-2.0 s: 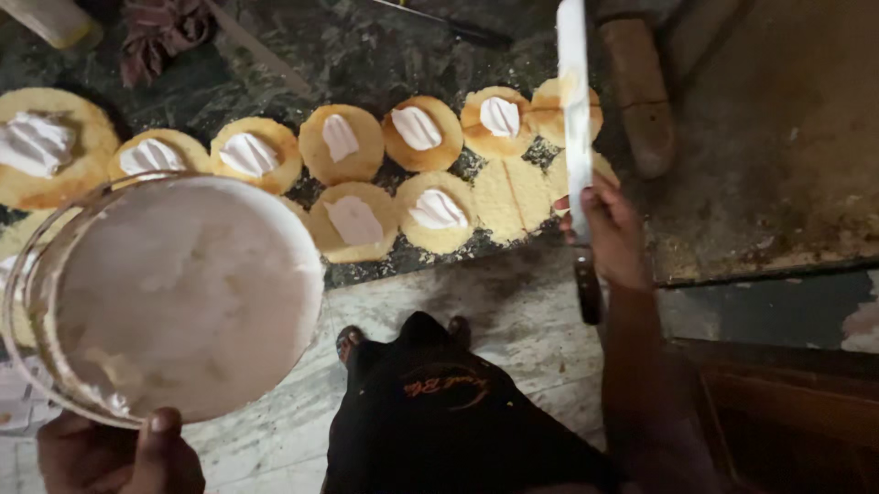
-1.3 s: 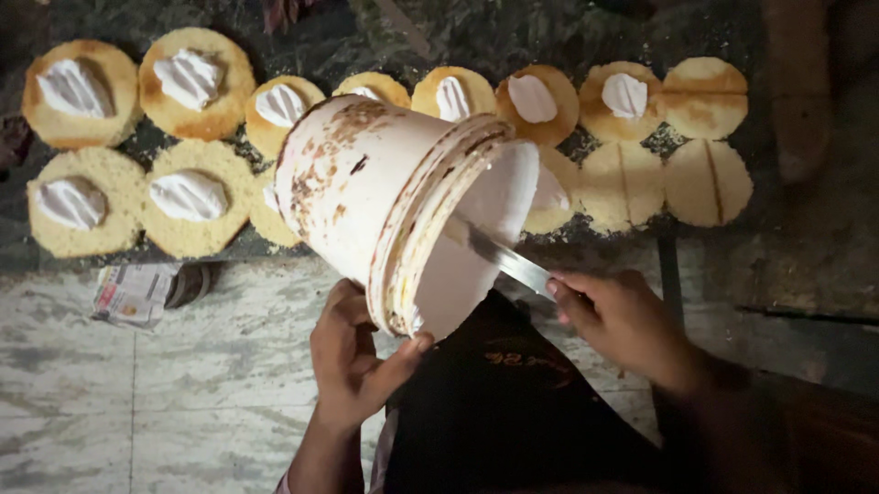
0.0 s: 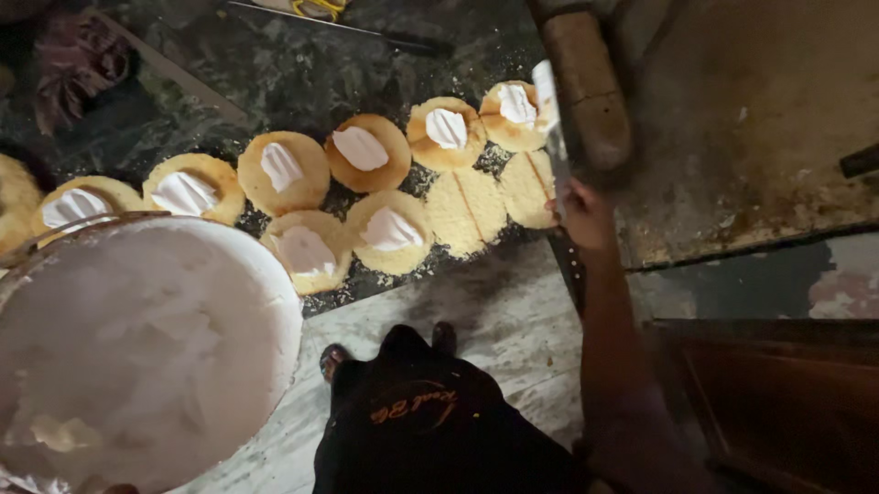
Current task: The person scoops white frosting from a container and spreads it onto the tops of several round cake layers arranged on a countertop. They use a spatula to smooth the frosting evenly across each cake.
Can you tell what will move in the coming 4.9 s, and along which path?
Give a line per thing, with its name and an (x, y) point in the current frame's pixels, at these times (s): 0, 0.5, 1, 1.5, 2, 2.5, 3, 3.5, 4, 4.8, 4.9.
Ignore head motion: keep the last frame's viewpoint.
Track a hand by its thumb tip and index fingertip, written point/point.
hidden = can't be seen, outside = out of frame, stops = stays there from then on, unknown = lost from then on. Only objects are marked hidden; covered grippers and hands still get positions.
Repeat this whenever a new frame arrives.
white frosting bucket: (137, 350) (218, 285) (98, 295) (63, 297) (74, 274) (68, 306) (64, 318) (140, 293) (204, 307) (180, 273) (151, 273)
long metal icing spatula: (560, 172) (423, 298) (464, 301) (344, 346) (422, 360) (500, 273) (503, 284) (462, 269) (355, 325) (388, 358) (436, 314)
left hand: (156, 430)/(92, 427) (195, 404)/(147, 390) (151, 420)/(83, 401) (146, 440)/(47, 429) (112, 424)/(19, 423) outside (21, 444)/outside (132, 417)/(66, 410) (166, 447)/(115, 413) (141, 416)/(74, 401) (98, 412)/(29, 398)
right hand: (568, 197)/(561, 183) (458, 329)/(442, 299) (532, 343)/(499, 311) (385, 371)/(367, 339) (460, 370)/(446, 353) (512, 304)/(516, 286) (508, 301)/(502, 291) (492, 319)/(479, 304) (409, 345)/(368, 322) (437, 378)/(413, 350) (481, 358)/(465, 339)

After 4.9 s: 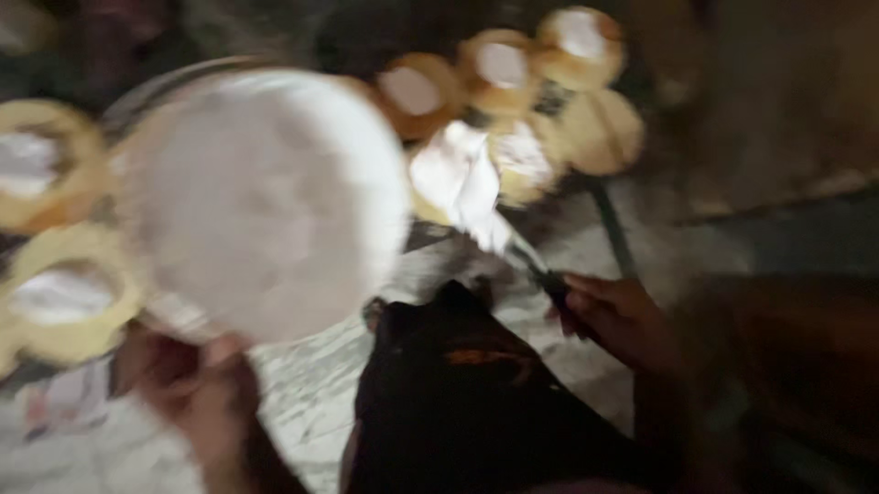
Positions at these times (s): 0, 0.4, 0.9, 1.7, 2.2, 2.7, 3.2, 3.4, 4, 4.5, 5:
white frosting bucket: (254, 203) (221, 222) (219, 231) (272, 230) (174, 250) (186, 253) (229, 232) (202, 250) (125, 289) (49, 312) (97, 429)
long metal icing spatula: (522, 254) (641, 180) (671, 195) (453, 327) (600, 203) (603, 237) (371, 242) (343, 262) (441, 251) (554, 143) (445, 145)
left hand: (221, 334)/(160, 318) (191, 316)/(124, 310) (191, 329)/(121, 326) (281, 364)/(230, 341) (156, 401)/(89, 392) (158, 392)/(105, 389) (189, 372)/(154, 359) (175, 380)/(150, 373) (246, 396)/(172, 390) (66, 466)/(52, 479) outside
right hand: (573, 298)/(553, 280) (651, 236)/(660, 223) (672, 230)/(658, 225) (514, 340)/(483, 310) (620, 263)/(618, 247) (616, 266)/(608, 236) (447, 291)/(435, 254) (413, 296)/(385, 264) (490, 275)/(464, 245) (589, 235)/(584, 226) (473, 167)/(476, 168)

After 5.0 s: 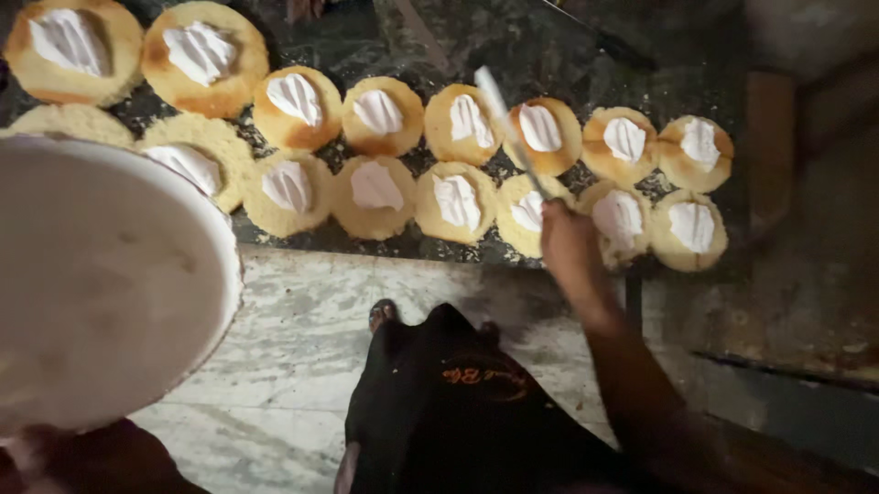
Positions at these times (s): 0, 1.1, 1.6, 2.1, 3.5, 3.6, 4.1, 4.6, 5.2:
white frosting bucket: (103, 281) (21, 417) (105, 386) outside outside outside outside stops
long metal icing spatula: (529, 167) (440, 286) (232, 367) (212, 226) (171, 223) (179, 244) (154, 238) (134, 200) (115, 212)
left hand: (51, 378)/(41, 377) outside outside outside outside outside outside outside outside
right hand: (544, 199)/(545, 202) (479, 307)/(457, 283) (262, 367)/(293, 371) (262, 246)/(272, 259) (160, 287)/(178, 271) (161, 302)/(176, 271) (154, 309)/(159, 268) (131, 251)/(147, 242) (125, 253)/(128, 222)

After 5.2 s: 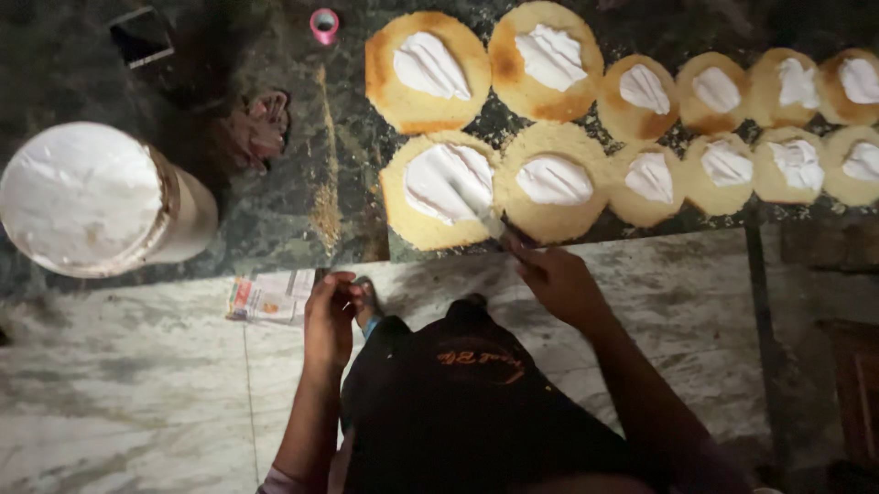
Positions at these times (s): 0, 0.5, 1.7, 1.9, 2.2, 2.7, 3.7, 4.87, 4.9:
long metal icing spatula: (505, 236) (543, 251) (585, 269) (584, 264) (565, 291) (533, 256) (530, 263) (557, 255) (550, 253)
left hand: (327, 279)/(349, 278) (331, 266)/(349, 269) (372, 286)/(386, 287) (390, 295)/(397, 297) (423, 302)/(424, 305) (409, 303)/(404, 309) (388, 292)/(384, 292) (417, 302)/(411, 300) (418, 303)/(412, 301)
right hand: (523, 271)/(516, 244) (538, 274)/(535, 256) (582, 299)/(578, 277) (594, 300)/(595, 275) (567, 303)/(559, 284) (542, 291)/(534, 261) (549, 299)/(548, 277) (565, 302)/(562, 274) (558, 296)/(554, 271)

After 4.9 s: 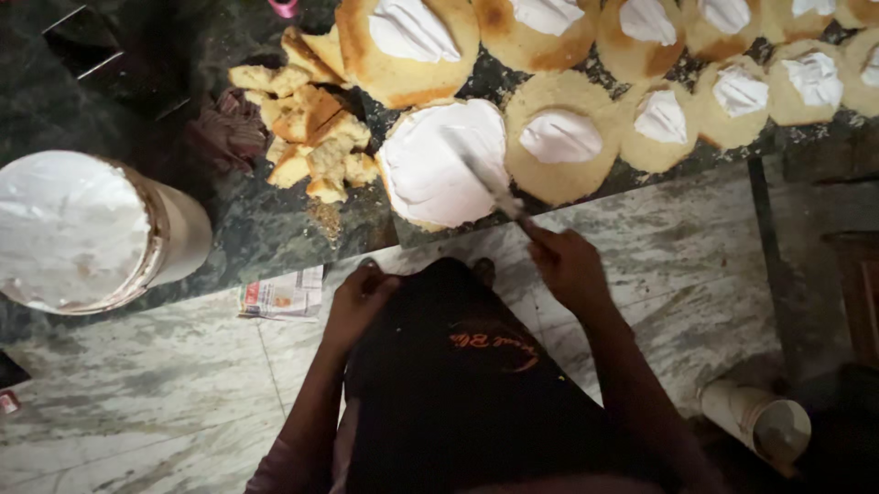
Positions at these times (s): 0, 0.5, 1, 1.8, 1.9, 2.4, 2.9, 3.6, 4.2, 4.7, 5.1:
long metal icing spatula: (516, 213) (603, 170) (438, 115) (471, 124) (449, 123) (451, 99) (479, 59) (476, 102) (503, 106) (502, 101) (483, 86)
left hand: (393, 283)/(388, 282) (387, 286)/(374, 290) (353, 300)/(344, 300) (323, 260)/(314, 254) (319, 256)/(309, 247) (365, 247)/(359, 244) (384, 246)/(372, 241) (377, 244)/(366, 242) (377, 241)/(367, 240) (373, 245)/(363, 238) (375, 246)/(359, 237)
right hand: (530, 255)/(523, 230) (606, 228)/(619, 189) (466, 162)/(459, 129) (480, 162)/(471, 138) (458, 154)/(454, 134) (473, 128)/(465, 112) (486, 117)/(480, 100) (491, 130)/(481, 106) (518, 144)/(507, 123) (526, 124)/(522, 100) (488, 108)/(488, 95)

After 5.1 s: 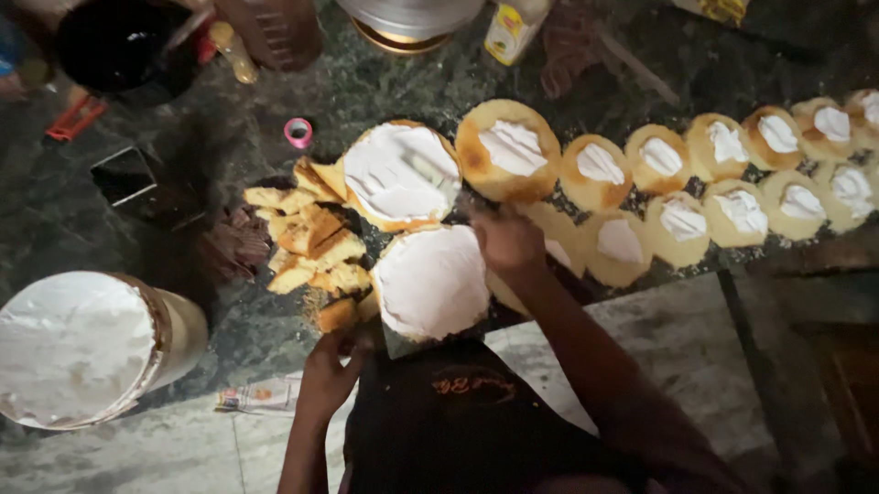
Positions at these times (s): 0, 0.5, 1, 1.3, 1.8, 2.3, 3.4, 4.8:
long metal icing spatula: (474, 209) (484, 239) (483, 256) (444, 239) (476, 268) (461, 227) (473, 230) (570, 190)
right hand: (478, 227)/(478, 216) (506, 267)/(497, 251) (488, 272)/(472, 249) (456, 259)/(444, 236) (495, 294)/(482, 265) (477, 260)/(463, 234) (480, 253)/(472, 225) (578, 224)/(575, 208)

